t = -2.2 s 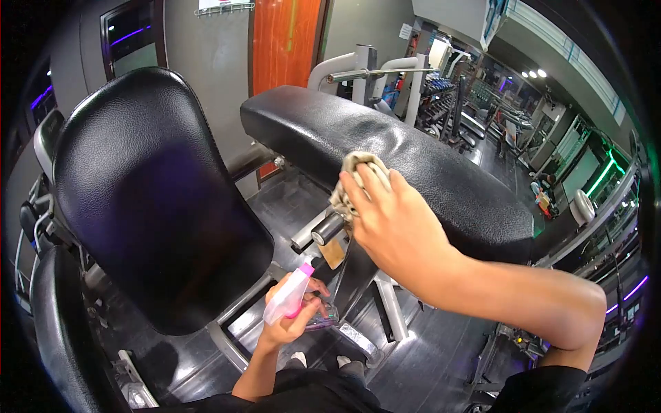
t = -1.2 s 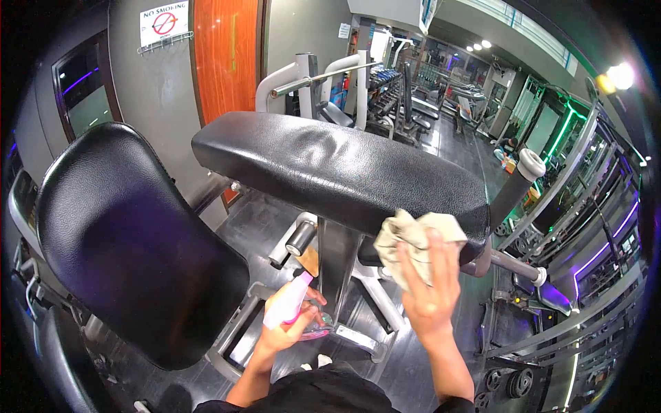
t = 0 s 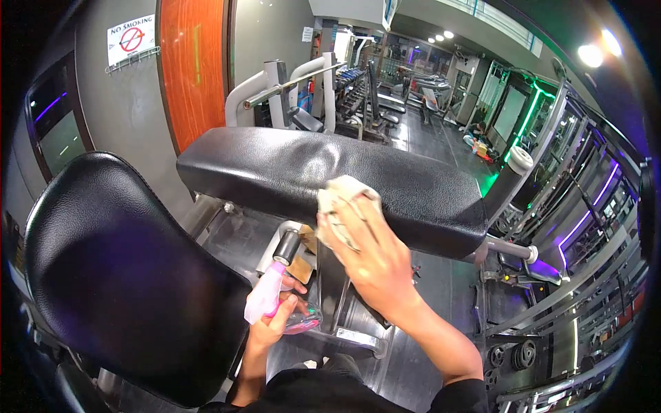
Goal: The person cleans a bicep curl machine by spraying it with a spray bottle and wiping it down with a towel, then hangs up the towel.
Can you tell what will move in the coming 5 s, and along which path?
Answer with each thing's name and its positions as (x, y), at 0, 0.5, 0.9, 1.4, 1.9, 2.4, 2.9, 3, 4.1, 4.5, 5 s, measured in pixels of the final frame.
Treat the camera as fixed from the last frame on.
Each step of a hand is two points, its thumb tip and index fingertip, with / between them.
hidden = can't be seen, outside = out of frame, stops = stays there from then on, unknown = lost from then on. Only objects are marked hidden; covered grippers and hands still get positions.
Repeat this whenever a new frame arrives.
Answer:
clear spray bottle with pink and white nozzle: (271, 301) (273, 300) (267, 299) (263, 296) (252, 302) (255, 305) (266, 308) (274, 310) (265, 305) (264, 311) (297, 312)
beige towel: (346, 209) (453, 273) (332, 218) (342, 200) (289, 193) (190, 164) (234, 204) (282, 227) (228, 169) (203, 176) (315, 216)
left hand: (293, 298)/(290, 280) (296, 300)/(295, 279) (290, 298)/(289, 280) (286, 296)/(285, 278) (272, 298)/(269, 281) (275, 301)/(270, 285) (287, 306)/(283, 290) (295, 309)/(294, 293) (287, 304)/(283, 287) (286, 311)/(282, 299) (318, 311)/(317, 296)
right hand: (343, 252)/(331, 220) (465, 272)/(480, 245) (302, 233)/(288, 204) (344, 239)/(323, 219) (276, 228)/(252, 201) (169, 190)/(161, 175) (270, 232)/(258, 213) (314, 252)/(303, 231) (235, 200)/(230, 174) (189, 195)/(185, 183) (337, 246)/(328, 224)

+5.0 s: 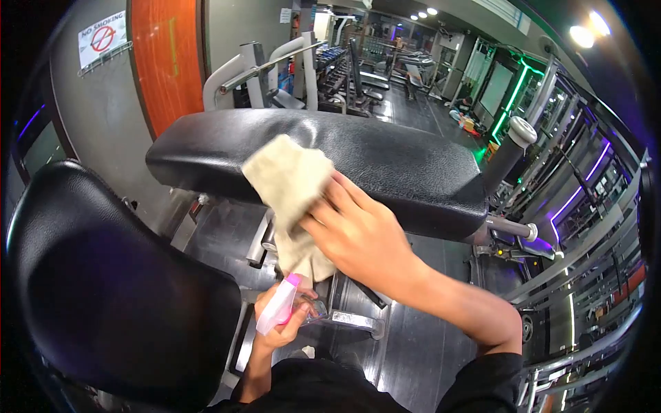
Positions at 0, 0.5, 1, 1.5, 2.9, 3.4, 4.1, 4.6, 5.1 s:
clear spray bottle with pink and white nozzle: (283, 308) (280, 278) (226, 264) (258, 208) (244, 280) (274, 287) (269, 284) (272, 292) (292, 291)
beige towel: (291, 201) (449, 195) (261, 181) (376, 53) (175, 138) (194, 129) (265, 117) (145, 152) (169, 166)
left hand: (306, 305)/(303, 288) (309, 277)/(306, 259) (246, 253)/(233, 229) (295, 196)/(284, 170) (270, 272)/(249, 256) (302, 282)/(282, 261) (296, 282)/(280, 263) (296, 289)/(281, 272) (318, 290)/(303, 271)
right hand: (319, 234)/(307, 209) (464, 192)/(433, 156) (204, 134)/(178, 122) outside (174, 136)/(161, 130) (234, 125)/(211, 135) (269, 111)/(248, 102) (154, 129)/(142, 133) (211, 168)/(203, 175)

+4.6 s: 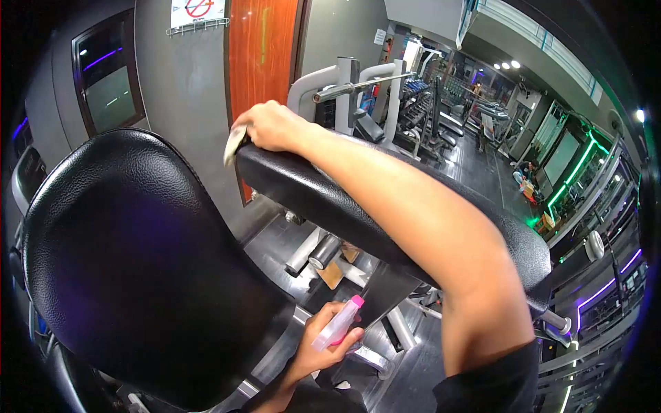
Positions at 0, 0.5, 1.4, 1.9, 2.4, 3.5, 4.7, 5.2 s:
clear spray bottle with pink and white nozzle: (337, 327) (357, 331) (447, 361) (490, 367) (497, 366) (518, 360) (499, 334) (496, 340)
beige towel: (237, 142) (276, 177) (512, 291) (541, 302) (541, 261) (521, 260) (522, 282) (520, 283)
left hand: (362, 330)/(352, 311) (380, 336)/(373, 316) (462, 363)/(466, 346) (499, 360)/(497, 349) (503, 357)/(500, 345) (519, 345)/(516, 348) (501, 319)/(493, 324) (492, 328)/(492, 334)
right hand: (253, 123)/(238, 121) (322, 196)/(309, 198) (535, 321)/(531, 313) (557, 289)/(557, 274) (561, 222)/(557, 221) (529, 231)/(517, 227) (519, 290)/(526, 272) (515, 287)/(525, 278)

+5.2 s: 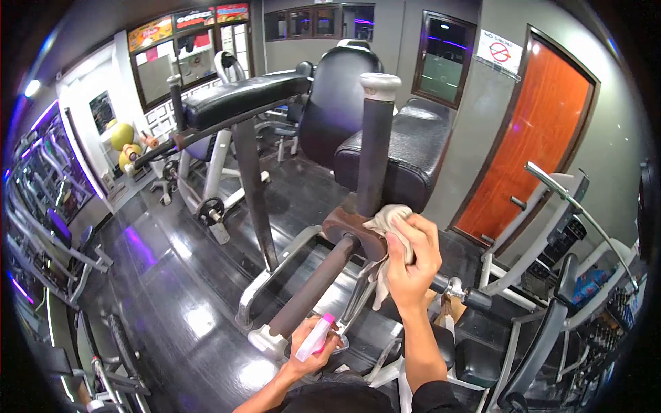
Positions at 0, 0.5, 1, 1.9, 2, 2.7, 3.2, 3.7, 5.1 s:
clear spray bottle with pink and white nozzle: (317, 339) (312, 374) (320, 406) (408, 309) (422, 273) (424, 232) (449, 213) (411, 297) (417, 284)
beige towel: (390, 235) (378, 230) (377, 251) (436, 275) (445, 263) (454, 220) (458, 178) (443, 145) (443, 144)
left hand: (338, 337)/(329, 324) (330, 368)/(320, 358) (337, 398)/(326, 390) (434, 303)/(425, 291) (446, 267)/(436, 257) (440, 220)/(428, 213) (465, 209)/(454, 203) (427, 288)/(413, 281) (431, 275)/(429, 276)
right hand: (387, 235)/(394, 219) (374, 247)/(363, 233) (366, 257)/(358, 244) (435, 258)/(440, 247) (446, 248)/(452, 236) (458, 209)/(465, 198) (458, 179)/(468, 163) (444, 140)/(443, 124) (447, 135)/(451, 123)

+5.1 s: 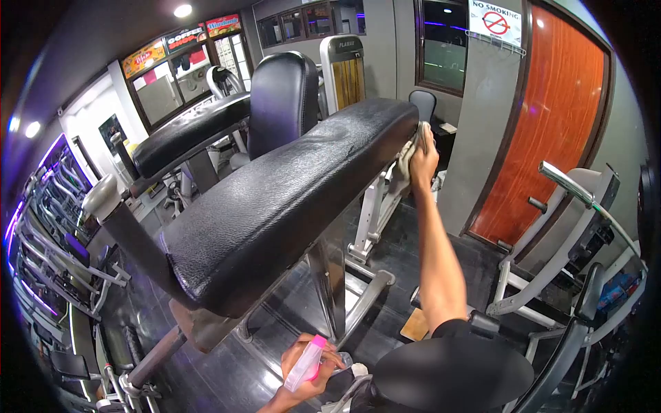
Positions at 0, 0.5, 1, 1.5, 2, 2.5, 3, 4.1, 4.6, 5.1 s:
clear spray bottle with pink and white nozzle: (308, 367) (284, 389) outside outside outside (288, 388) (293, 369) (276, 393) (271, 395) (268, 392)
beige towel: (413, 153) (342, 228) (239, 330) (209, 324) (265, 296) (355, 217) (409, 162) (342, 253) (353, 265) (328, 276)
left hand: (332, 358)/(332, 357) (308, 383)/(302, 376) outside outside outside (308, 387)/(302, 376) (312, 367)/(309, 357) (295, 392)/(292, 384) (289, 392)/(286, 385) (285, 391)/(280, 382)
right hand: (418, 140)/(422, 123) (339, 252)/(346, 211) (230, 344)/(204, 337) (208, 341)/(180, 336) (270, 306)/(265, 304) (369, 211)/(371, 197) (416, 158)/(419, 141) (319, 274)/(314, 255) (350, 243)/(378, 227) (331, 254)/(330, 230)

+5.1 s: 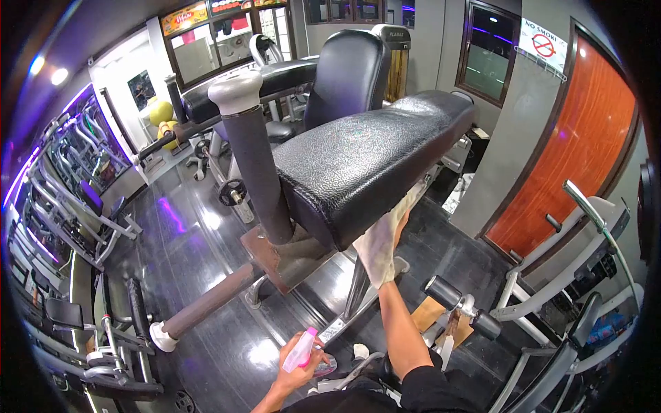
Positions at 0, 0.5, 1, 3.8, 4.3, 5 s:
clear spray bottle with pink and white nozzle: (304, 353) (308, 359) (315, 365) (301, 373) stops
beige towel: (382, 240) (378, 240) (391, 233) (426, 234) (367, 273) (359, 285)
left hand: (322, 352)/(318, 342) (325, 357)/(324, 349) (333, 363)/(331, 356) (316, 375)/(312, 367) (321, 376)/(316, 369) (315, 374)/(311, 367)
right hand: (389, 219)/(390, 197) (371, 223)/(384, 205) (380, 218)/(401, 199) (404, 230)/(411, 219) (366, 274)/(360, 262) (358, 295)/(350, 283)

